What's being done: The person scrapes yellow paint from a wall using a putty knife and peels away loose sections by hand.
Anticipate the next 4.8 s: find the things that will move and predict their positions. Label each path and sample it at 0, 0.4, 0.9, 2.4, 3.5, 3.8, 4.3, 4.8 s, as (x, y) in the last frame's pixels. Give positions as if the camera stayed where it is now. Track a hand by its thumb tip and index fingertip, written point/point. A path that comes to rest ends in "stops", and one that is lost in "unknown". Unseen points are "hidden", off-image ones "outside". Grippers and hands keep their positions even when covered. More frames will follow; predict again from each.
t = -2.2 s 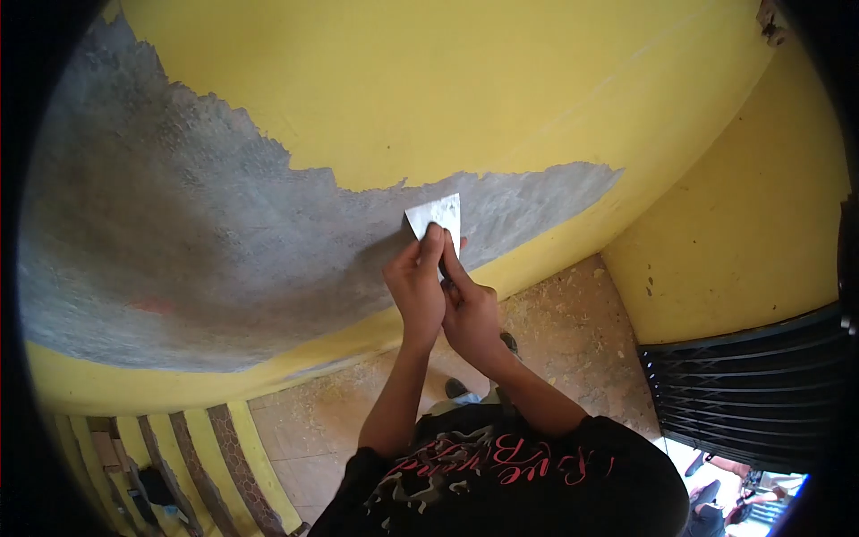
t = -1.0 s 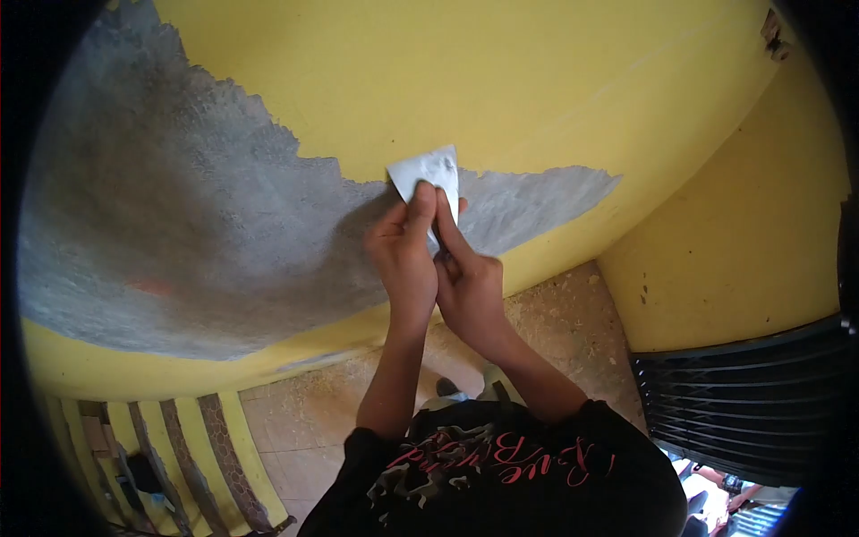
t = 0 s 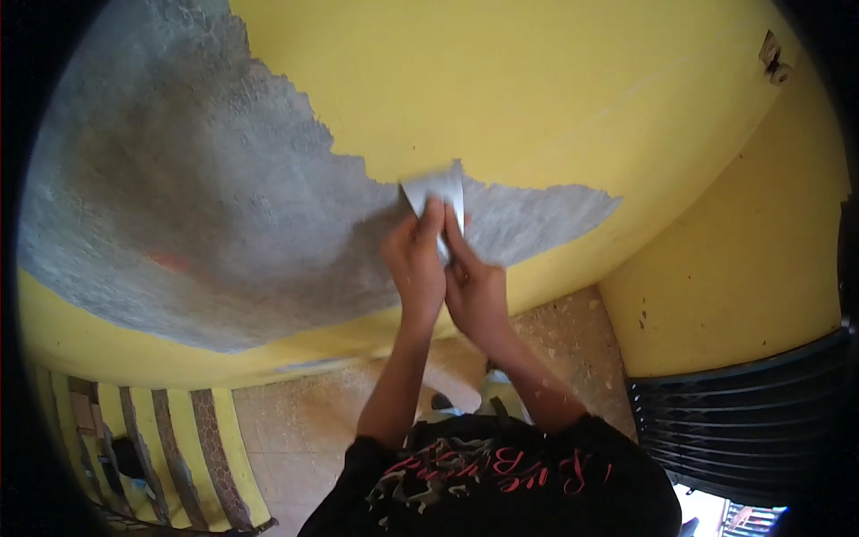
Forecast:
metal putty knife with wooden handle: (440, 209) (438, 194) (436, 188) (436, 234) (422, 212) (421, 203) (412, 212) (420, 211)
left hand: (431, 197)/(450, 216) (431, 183)/(446, 196) (428, 188)/(446, 199) (429, 208)/(448, 223) (415, 205)/(425, 223) (412, 206)/(418, 218) (407, 199)/(419, 215) (415, 198)/(426, 214)
right hand: (446, 273)/(447, 207) (446, 261)/(449, 196) (446, 259)/(446, 195) (448, 275)/(444, 221) (415, 276)/(423, 217) (409, 275)/(422, 215) (405, 275)/(415, 216) (415, 270)/(427, 209)

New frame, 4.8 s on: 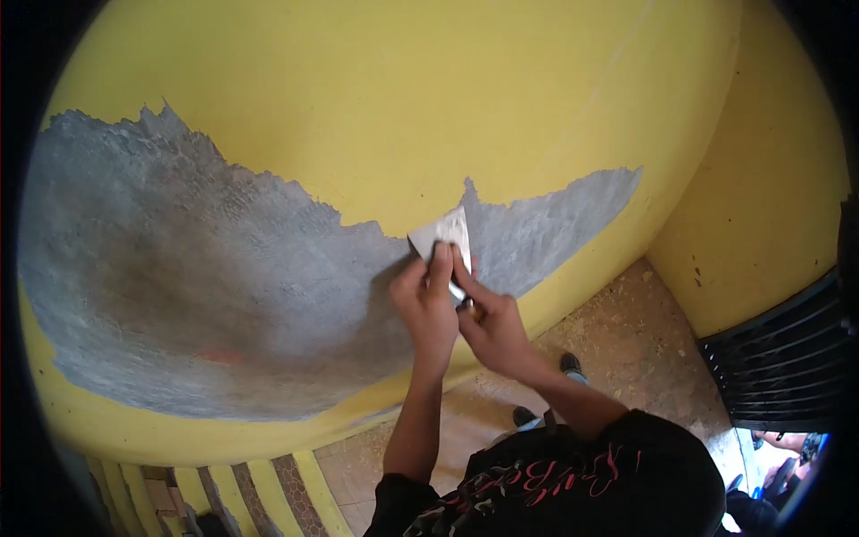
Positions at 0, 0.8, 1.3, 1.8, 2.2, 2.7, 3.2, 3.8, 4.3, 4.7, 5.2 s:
metal putty knife with wooden handle: (448, 250) (493, 350) (499, 361) (558, 338) (595, 310) (531, 288) (492, 239) (506, 228) (510, 222) (511, 222) (502, 229)
left hand: (439, 239)/(456, 250) (480, 345)/(488, 353) (520, 363)/(522, 363) (585, 342)/(579, 333) (552, 380)/(540, 377) (537, 290)/(540, 273) (474, 246)/(511, 232) (481, 230)/(520, 227) (489, 226)/(526, 224) (493, 225)/(528, 226) (483, 222)/(522, 226)
right hand: (461, 307)/(455, 245) (507, 381)/(511, 368) (525, 380)/(521, 377) (581, 357)/(589, 346) (606, 330)/(612, 326) (566, 290)/(567, 310) (540, 250)/(543, 282) (551, 241)/(550, 278) (559, 232)/(561, 276) (560, 248)/(553, 281) (554, 241)/(552, 282)

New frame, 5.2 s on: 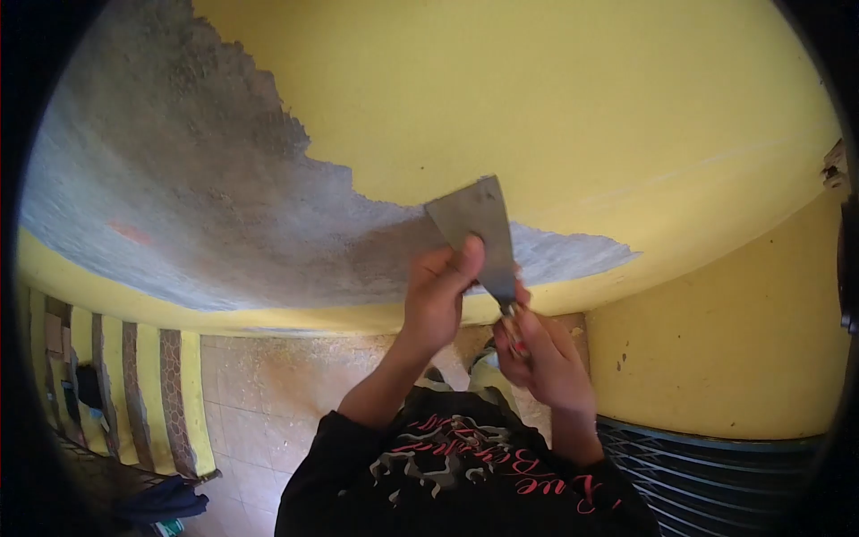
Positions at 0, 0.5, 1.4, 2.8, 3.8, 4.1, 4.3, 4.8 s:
metal putty knife with wooden handle: (487, 247) (497, 251) (500, 247) (494, 236) (475, 234) (475, 252) (464, 251) (459, 229)
left hand: (473, 230)/(509, 255) (477, 238)/(516, 265) (482, 235)/(523, 279) (469, 229)/(509, 260) (455, 232)/(501, 265) (441, 233)/(492, 266) (435, 236)/(487, 273) (435, 229)/(486, 263)
right hand: (533, 291)/(505, 328) (532, 307)/(502, 337) (531, 311)/(511, 347) (522, 290)/(508, 329) (516, 302)/(503, 334) (503, 303)/(492, 339) (498, 304)/(485, 339) (498, 288)/(483, 322)

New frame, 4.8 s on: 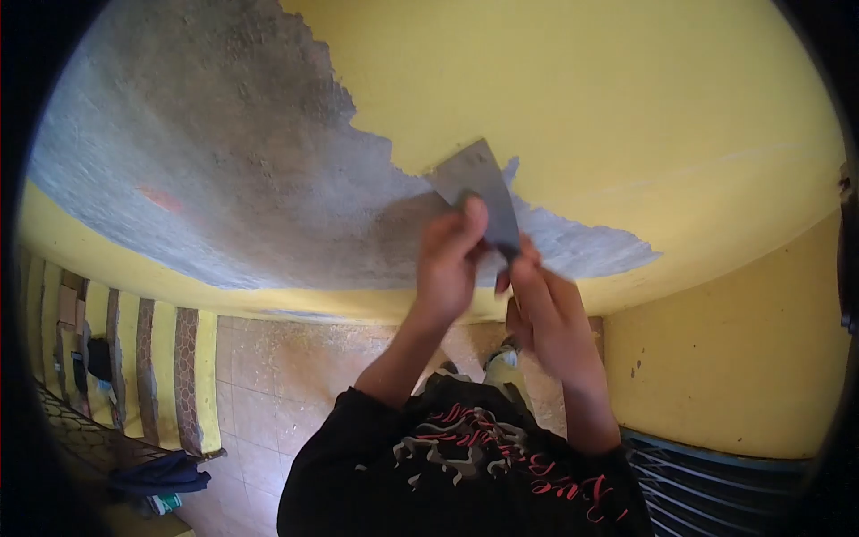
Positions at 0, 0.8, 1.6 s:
left hand: (466, 206)/(512, 243) (478, 197)/(529, 234) (460, 198)/(520, 235)
right hand: (523, 267)/(507, 301) (540, 262)/(515, 293) (542, 276)/(507, 250)

